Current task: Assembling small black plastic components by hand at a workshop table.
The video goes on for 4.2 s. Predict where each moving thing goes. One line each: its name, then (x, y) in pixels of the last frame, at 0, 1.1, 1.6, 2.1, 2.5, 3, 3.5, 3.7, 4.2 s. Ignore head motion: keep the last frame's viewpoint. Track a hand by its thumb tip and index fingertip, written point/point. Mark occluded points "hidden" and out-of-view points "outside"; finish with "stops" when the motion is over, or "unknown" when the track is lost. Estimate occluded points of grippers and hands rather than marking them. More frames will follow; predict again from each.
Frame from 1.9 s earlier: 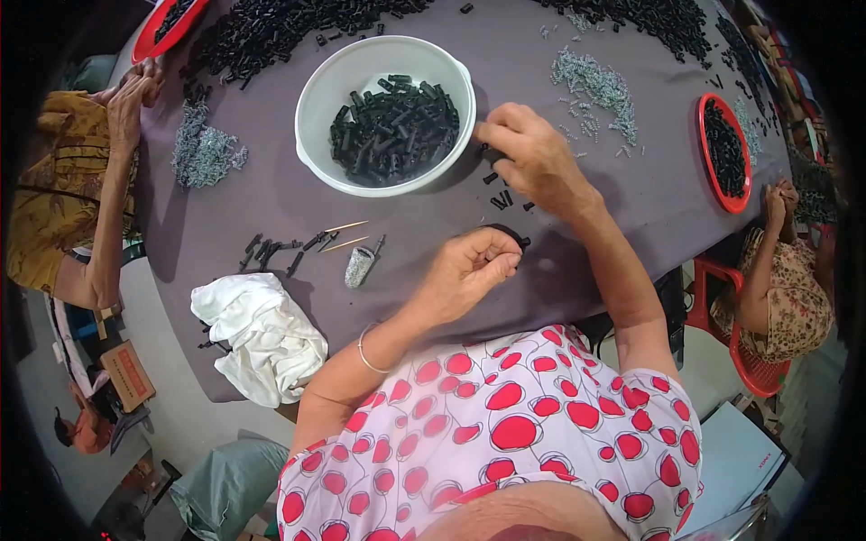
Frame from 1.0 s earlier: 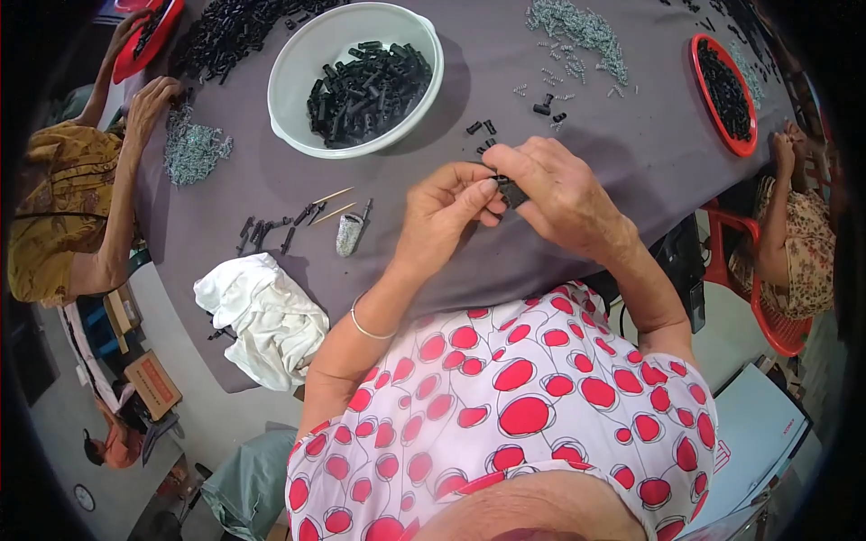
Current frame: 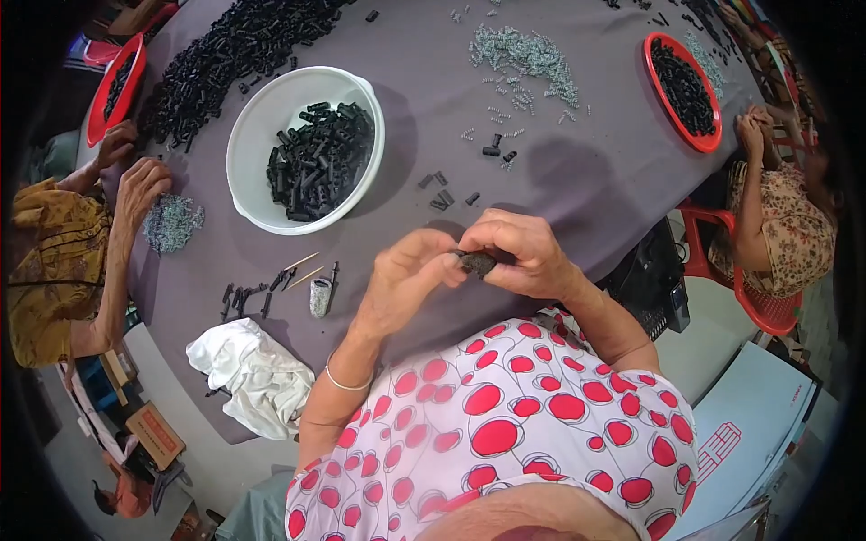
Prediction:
small black plastic tube: (457, 253) (462, 248) (463, 245) (464, 238) (467, 241) (486, 282) (495, 298) (495, 295) (448, 231)
tiny metal spring: hidden hidden hidden (489, 222) (475, 241) hidden hidden hidden hidden
left hand: (450, 259)/(456, 249) (451, 253)/(456, 247) (452, 250)/(457, 243) (453, 243)/(459, 238) (458, 249)/(463, 241) (472, 280)/(481, 279) (485, 298)/(490, 299) (485, 297)/(492, 295) (437, 240)/(449, 233)
right hand: (487, 265)/(472, 246) (531, 187)/(522, 164) (519, 183)/(519, 163) (514, 238)/(508, 215) (501, 258)/(486, 236) (500, 221)/(482, 194) (464, 211)/(443, 191) (464, 216)/(450, 198) (504, 231)/(481, 207)

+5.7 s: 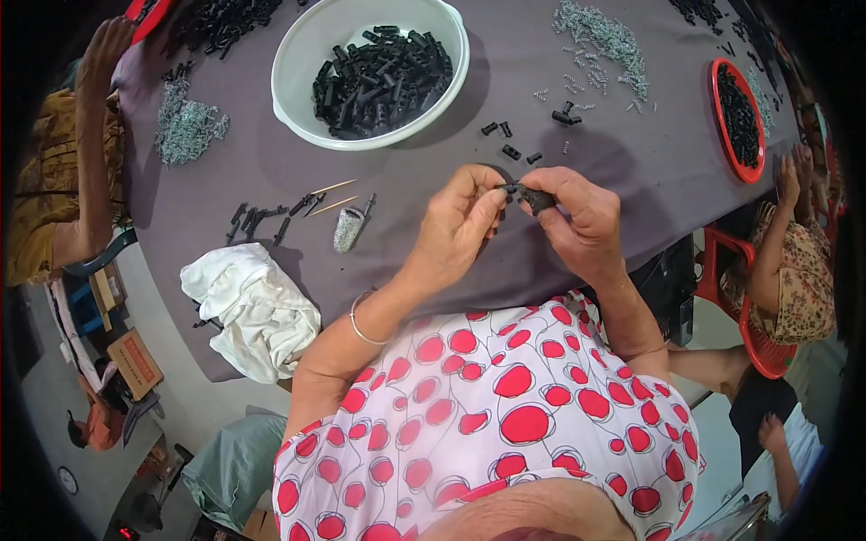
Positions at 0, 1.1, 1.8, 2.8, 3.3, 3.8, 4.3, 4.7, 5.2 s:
small black plastic tube: (510, 151) (510, 151) (510, 151) (510, 151) (510, 151) (510, 151) (510, 151) (512, 161) (527, 227)
left hand: (499, 195)/(503, 194) (491, 185)/(507, 187) (494, 184)/(506, 192) (476, 174)/(487, 183) (491, 180)/(500, 187) (520, 234)/(516, 227) (464, 185)/(471, 183) (486, 183)/(483, 171) (507, 232)/(508, 221)
right hand: (542, 201)/(531, 182) (507, 212)/(509, 167) (498, 218)/(504, 167) (489, 207)/(515, 171) (491, 120)/(461, 43) (545, 159)/(538, 134) (544, 183)/(540, 155) (529, 189)/(528, 159) (537, 249)/(535, 220)

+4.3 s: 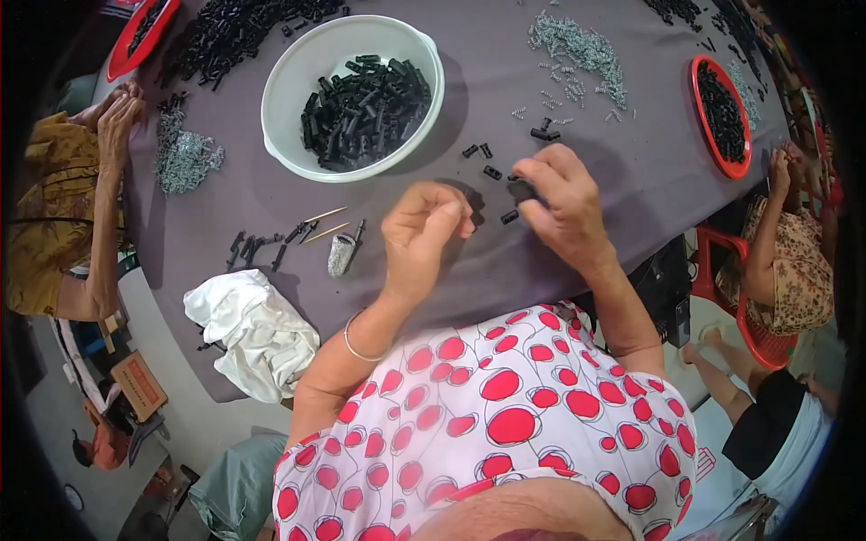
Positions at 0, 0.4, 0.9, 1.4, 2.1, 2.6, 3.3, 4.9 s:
small black plastic tube: (492, 172) (494, 181) (511, 245) (492, 215) (491, 208) (494, 207) (518, 254) (496, 210)
small black plastic pin: (514, 175) (514, 175) (514, 175) (514, 175) (514, 175) (514, 175) (515, 177) (508, 209)
tiny metal spring: hidden hidden hidden hidden (520, 197) (502, 207) hidden hidden
left hand: (449, 207)/(456, 205) (470, 204)/(467, 193) (493, 250)/(494, 239) (476, 220)/(483, 217) (481, 211)/(490, 210) (484, 211)/(492, 208) (506, 253)/(511, 254) (482, 217)/(492, 208)
right hand: (528, 199)/(522, 173) (513, 207)/(510, 178) (524, 265)/(518, 237) (580, 184)/(563, 160) (548, 215)/(538, 190) (525, 231)/(509, 202) (539, 195)/(524, 170) (530, 222)/(524, 199)

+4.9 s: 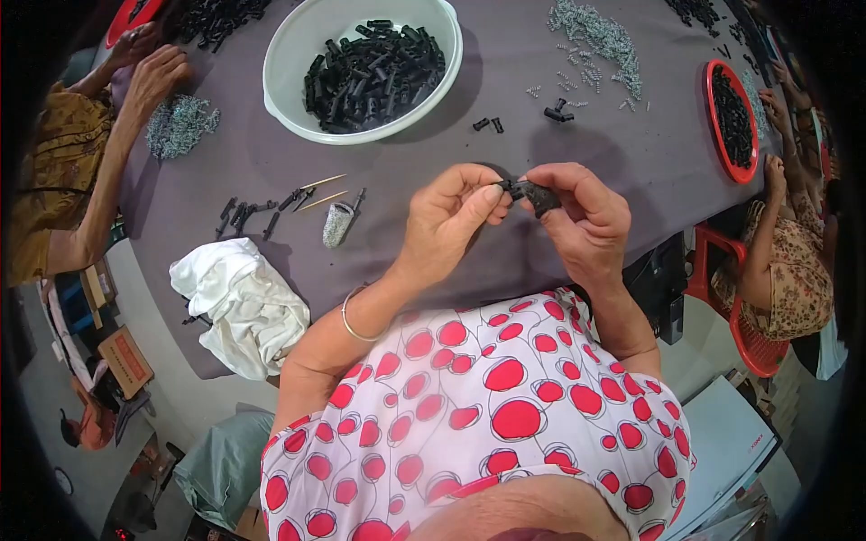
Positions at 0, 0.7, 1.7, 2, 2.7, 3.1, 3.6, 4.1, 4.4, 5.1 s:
small black plastic tube: (505, 185) (501, 184) (502, 181) (501, 182) (499, 183) (497, 183) (494, 148) (490, 105) hidden hidden
small black plastic tube: (518, 196) (518, 196) (518, 196) (518, 196) (518, 196) (518, 196) (518, 196) (518, 196) (518, 196) (522, 165)
left hand: (488, 193)/(499, 185) (492, 190)/(496, 189) (481, 180)/(502, 184) (498, 184)/(509, 186) (490, 190)/(499, 191) (470, 183)/(489, 188) (477, 185)/(493, 180) (483, 189)/(499, 190) (467, 179)/(483, 175) (477, 183)/(481, 173)
right hand: (538, 201)/(534, 177) (530, 201)/(521, 176) (503, 208)/(507, 163) (508, 210)/(510, 170) (494, 217)/(503, 174) (486, 203)/(509, 174) (482, 199)/(517, 169) (489, 135)/(483, 81) (529, 107)/(506, 52) (538, 192)/(537, 164)

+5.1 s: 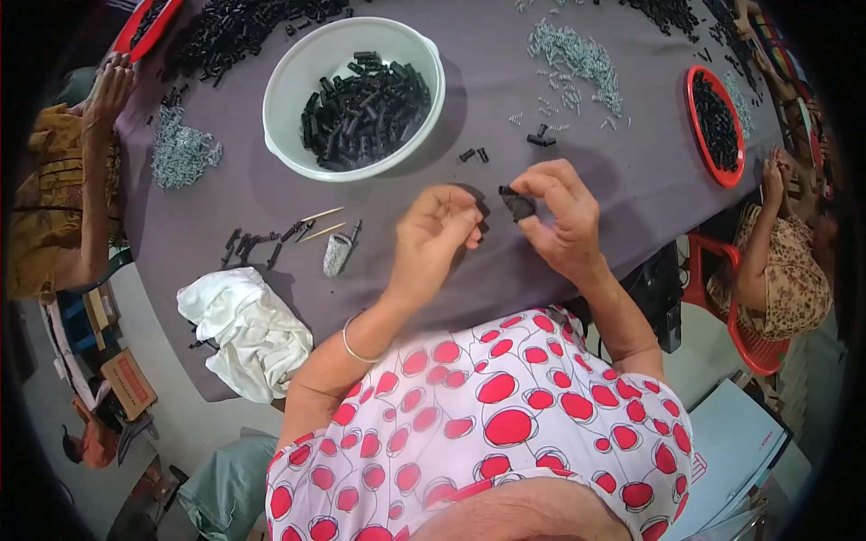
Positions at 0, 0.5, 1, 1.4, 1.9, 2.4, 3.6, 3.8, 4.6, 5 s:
small black plastic tube: (507, 191) (482, 217) (481, 216) (479, 215) (487, 206) (490, 210) (495, 220) stops
small black plastic pin: hidden hidden hidden (523, 166) (523, 166) (523, 166) (519, 195) (507, 217) stops
tiny metal spring: hidden hidden hidden (513, 125) (500, 200) (498, 206) hidden hidden hidden hidden
left hand: (466, 210)/(469, 201) (458, 208)/(469, 206) (467, 211)/(476, 210) (475, 225)/(477, 210) (477, 217)/(480, 201) (481, 217)/(487, 204) (480, 222)/(494, 221) (478, 220)/(492, 217) (485, 225)/(496, 224) (490, 232)/(495, 224)
right hand: (524, 216)/(521, 189) (506, 233)/(503, 206) (522, 177)/(515, 153) (535, 130)/(525, 114) (530, 218)/(518, 194) (527, 233)/(510, 201) (536, 220)/(530, 193) (529, 237)/(519, 211) stops

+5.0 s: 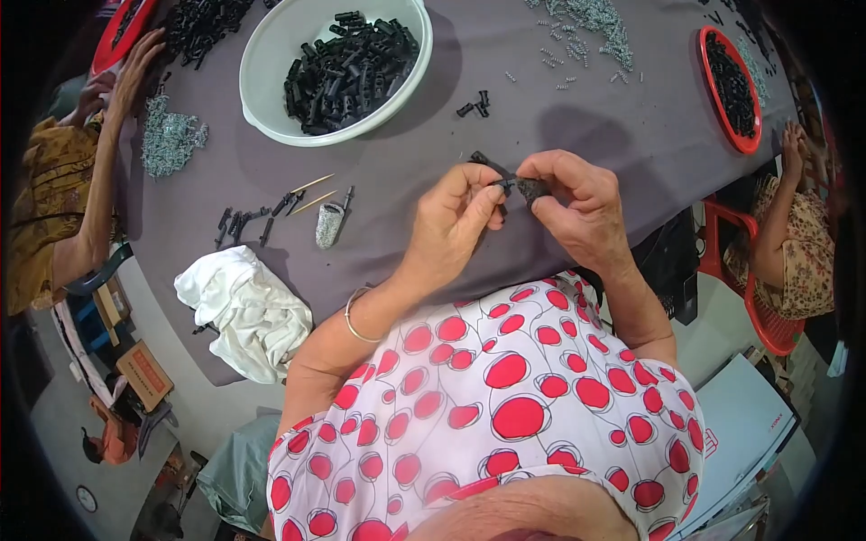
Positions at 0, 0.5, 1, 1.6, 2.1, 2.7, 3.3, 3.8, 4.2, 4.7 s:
small black plastic tube: (502, 183) (494, 178) (485, 165) (491, 171) (496, 177) (494, 176) (496, 182) (495, 184) hidden hidden
left hand: (494, 193)/(499, 184) (487, 186)/(490, 180) (480, 175)/(485, 170) (473, 174)/(494, 171) (482, 181)/(493, 180) (463, 170)/(477, 174) (475, 183)/(483, 191) (479, 181)/(490, 193) (482, 186)/(494, 196) (496, 197)/(500, 195)
right hand: (541, 196)/(527, 172) (532, 189)/(516, 176) (515, 188)/(501, 160) (497, 198)/(497, 152) (494, 204)/(497, 159) (491, 198)/(505, 169) (481, 213)/(509, 183) (481, 205)/(511, 185) (500, 197)/(510, 153) (497, 122)/(487, 93)

